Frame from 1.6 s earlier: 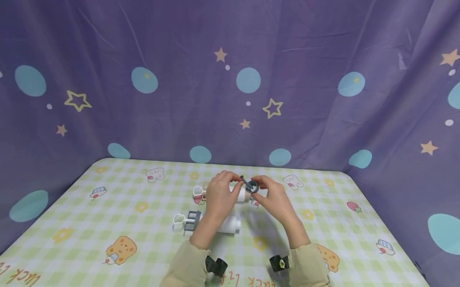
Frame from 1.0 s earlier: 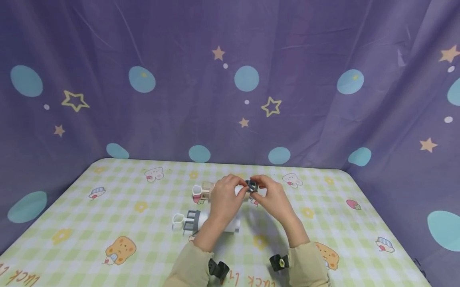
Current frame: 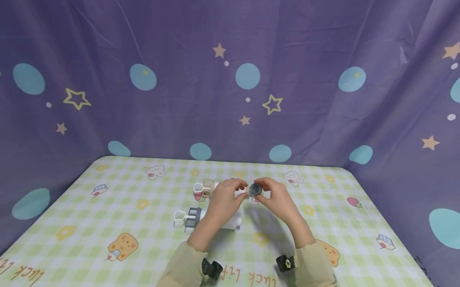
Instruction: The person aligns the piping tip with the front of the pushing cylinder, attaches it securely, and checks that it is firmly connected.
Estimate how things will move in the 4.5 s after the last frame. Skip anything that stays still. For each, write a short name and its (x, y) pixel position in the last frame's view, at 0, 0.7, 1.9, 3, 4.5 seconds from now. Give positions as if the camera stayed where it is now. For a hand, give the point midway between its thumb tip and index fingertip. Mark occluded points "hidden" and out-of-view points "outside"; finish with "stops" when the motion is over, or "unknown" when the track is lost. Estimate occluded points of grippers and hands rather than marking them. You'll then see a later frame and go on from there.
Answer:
gray piping tip with screw collar: (255, 190) (255, 201) (251, 215) (252, 204) (255, 192)
white piping cylinder with gray handle: (211, 219) (211, 219) (210, 222) (212, 205) (216, 191)
left hand: (243, 190) (229, 205) (225, 225) (228, 206) (232, 192)
right hand: (248, 189) (249, 200) (246, 215) (245, 203) (244, 191)

